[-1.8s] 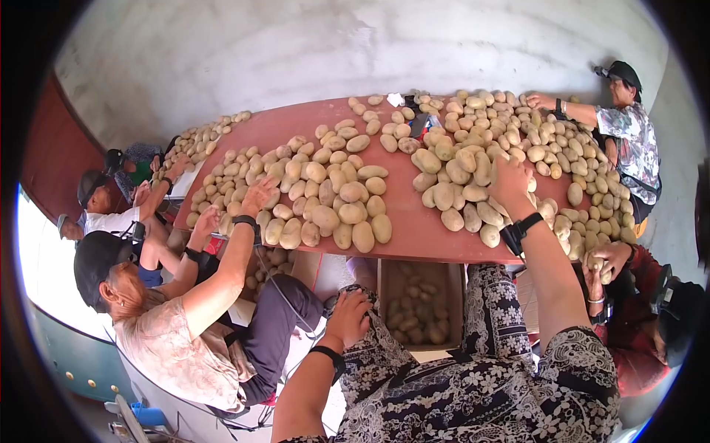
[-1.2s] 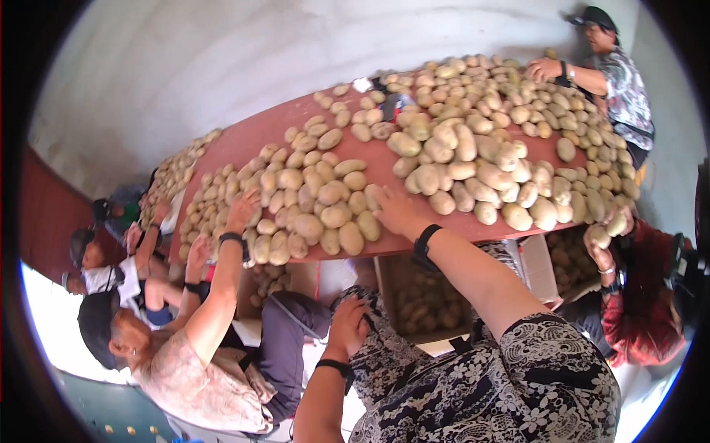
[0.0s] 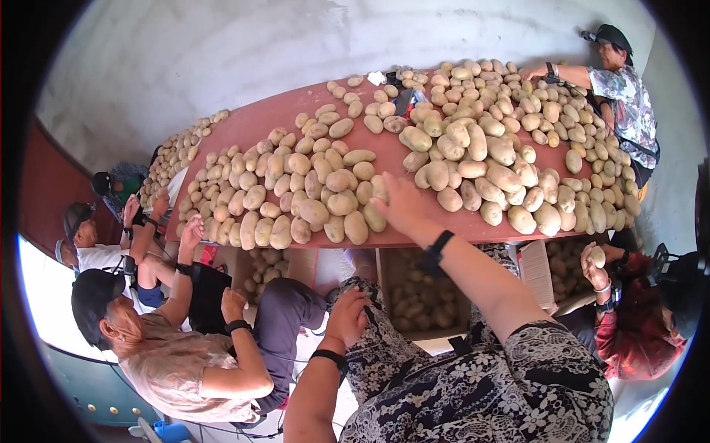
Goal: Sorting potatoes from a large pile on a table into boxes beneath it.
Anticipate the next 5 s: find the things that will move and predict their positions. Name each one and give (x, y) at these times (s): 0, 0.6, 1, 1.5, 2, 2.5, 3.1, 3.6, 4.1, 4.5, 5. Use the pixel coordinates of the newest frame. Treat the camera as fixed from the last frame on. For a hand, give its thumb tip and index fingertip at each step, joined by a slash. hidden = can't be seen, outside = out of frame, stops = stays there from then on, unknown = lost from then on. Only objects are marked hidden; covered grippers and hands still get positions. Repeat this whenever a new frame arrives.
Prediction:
oval tan potato: (425, 177) (428, 175) (426, 176) (359, 175) stops
oval tan potato: hidden hidden hidden hidden (428, 170) (344, 159) stops
greenish tan potato: (416, 138) (416, 138) (416, 138) (416, 138) (416, 138) (416, 138) (410, 135) (373, 134) (346, 143) stops
small yellowish potato: hidden hidden hidden hidden hidden hidden hidden hidden hidden (402, 135) (360, 134)
right hand: (375, 200)/(386, 174) (424, 196)/(427, 175) (426, 181)/(425, 159) (366, 181)/(360, 168) (422, 185)/(419, 175) (349, 164)/(348, 149) (412, 142)/(411, 136) (378, 145)/(379, 130) (361, 142)/(357, 138) (407, 148)/(409, 132) (365, 141)/(357, 135)

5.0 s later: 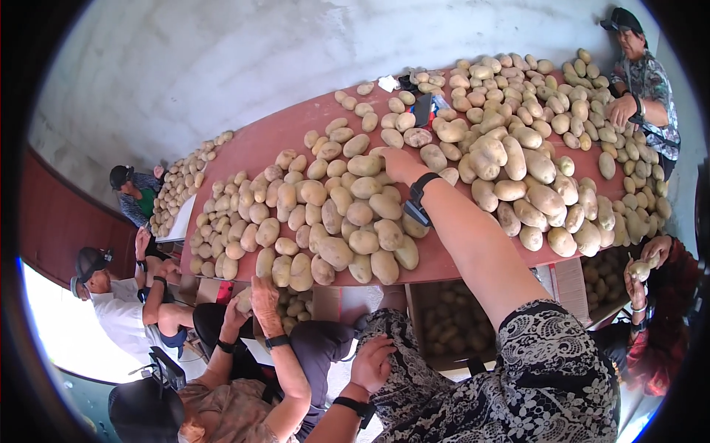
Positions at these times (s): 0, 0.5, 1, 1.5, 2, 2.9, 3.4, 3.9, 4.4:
oblong tan potato: hidden (446, 173) (406, 182) (414, 180) (414, 180) (408, 186) stops
oval tan potato: hidden hidden hidden (491, 137) (428, 161) (396, 191) stops
long tan potato: hidden hidden hidden hidden hidden hidden (515, 144) (451, 148) (360, 220)
right hand: (385, 160)/(375, 153) (441, 185)/(439, 182) (406, 180)/(408, 177) (479, 150)/(480, 136) (409, 174)/(414, 164) (397, 179)/(399, 182) (500, 151)/(504, 138) (449, 169)/(461, 140) (375, 224)/(362, 204)

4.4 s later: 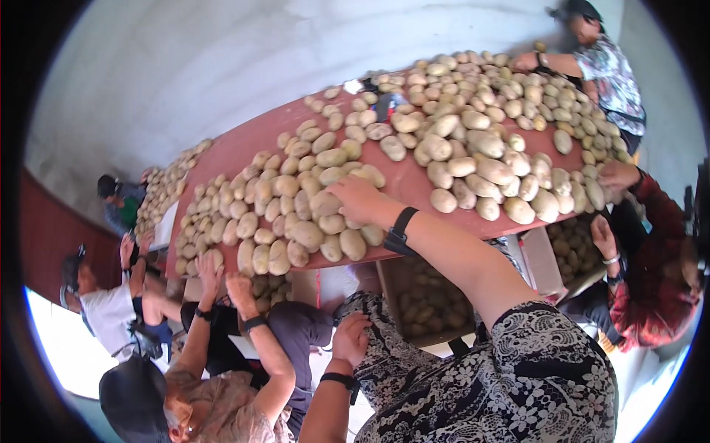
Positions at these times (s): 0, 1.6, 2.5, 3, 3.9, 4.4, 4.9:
oval tan potato: hidden (441, 130) (359, 161) (349, 170) hidden hidden hidden
oval pale potato: hidden hidden (440, 174) (440, 174) (440, 174) (432, 192) (286, 186)
right hand: (341, 208)/(329, 190) (432, 152)/(433, 138) (356, 161)/(358, 153) (391, 191)/(394, 180) (339, 209)/(338, 207) (424, 202)/(419, 193) (295, 196)/(288, 184)

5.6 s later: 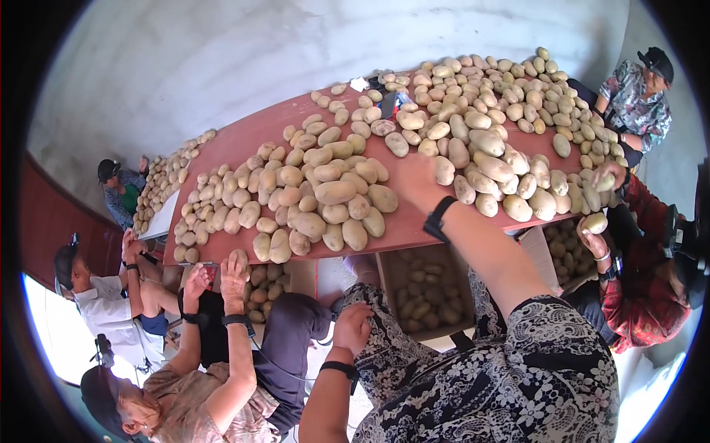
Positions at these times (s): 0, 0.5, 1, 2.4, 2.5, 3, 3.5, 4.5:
large tan potato: (443, 171) (423, 175) (375, 196) stops
oblong brownish potato: hidden hidden (432, 171) (402, 179) (395, 186) stops
oval tan potato: hidden hidden hidden hidden hidden hidden (495, 166) (347, 161)
right hand: (399, 178)/(401, 173) (425, 191)/(421, 172) (376, 210)/(379, 180) (408, 187)/(408, 169) (402, 193)/(397, 175) (420, 190)/(414, 170) (484, 177)/(482, 166) (343, 169)/(350, 160)

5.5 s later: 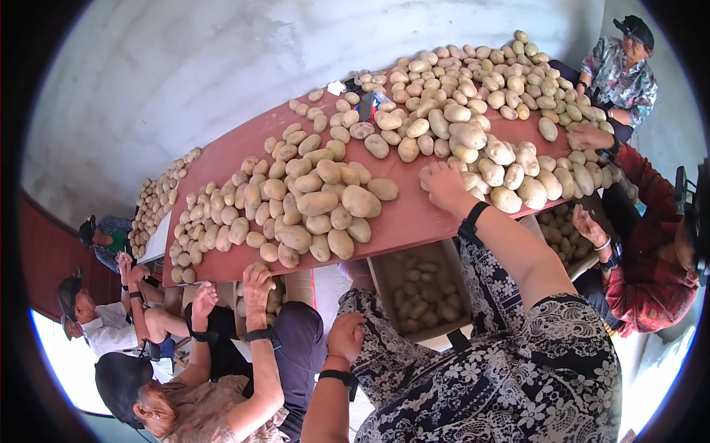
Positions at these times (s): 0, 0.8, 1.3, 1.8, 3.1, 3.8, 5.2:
oblong tan potato: (433, 179) (362, 170) (361, 172) (361, 172) hidden hidden hidden
oval pale potato: hidden (474, 199) (473, 198) (379, 163) stops
long tan potato: hidden hidden hidden (468, 135) (468, 135) (465, 132) (349, 157)
right hand: (432, 190)/(427, 181) (365, 160)/(371, 153) (446, 204)/(439, 192) (387, 169)/(378, 155) (374, 191)/(367, 171) (464, 145)/(470, 125) (451, 126)/(449, 111)

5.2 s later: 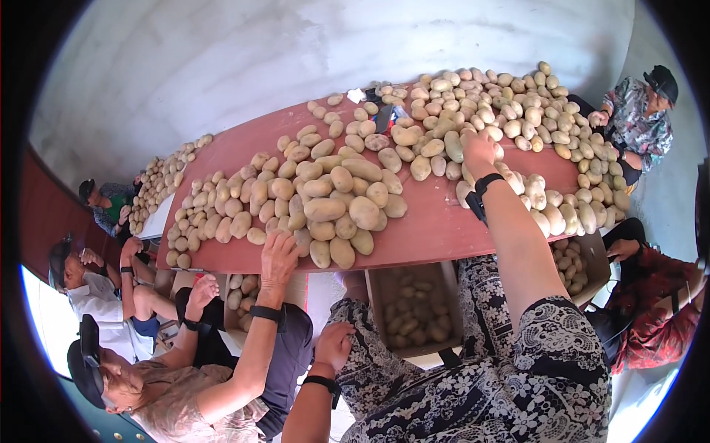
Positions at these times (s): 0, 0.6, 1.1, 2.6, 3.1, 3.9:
plump tan potato: (470, 142) (365, 183) stops
small yellow potato: hidden hidden (475, 174) (395, 225) stops
oval pale potato: hidden hidden hidden (503, 184) (380, 242) (383, 241)
right hand: (466, 150)/(465, 135) (366, 193)/(369, 173) (464, 182)/(467, 171) (492, 183)/(502, 166) (379, 254)/(381, 240) (501, 221)/(511, 205)

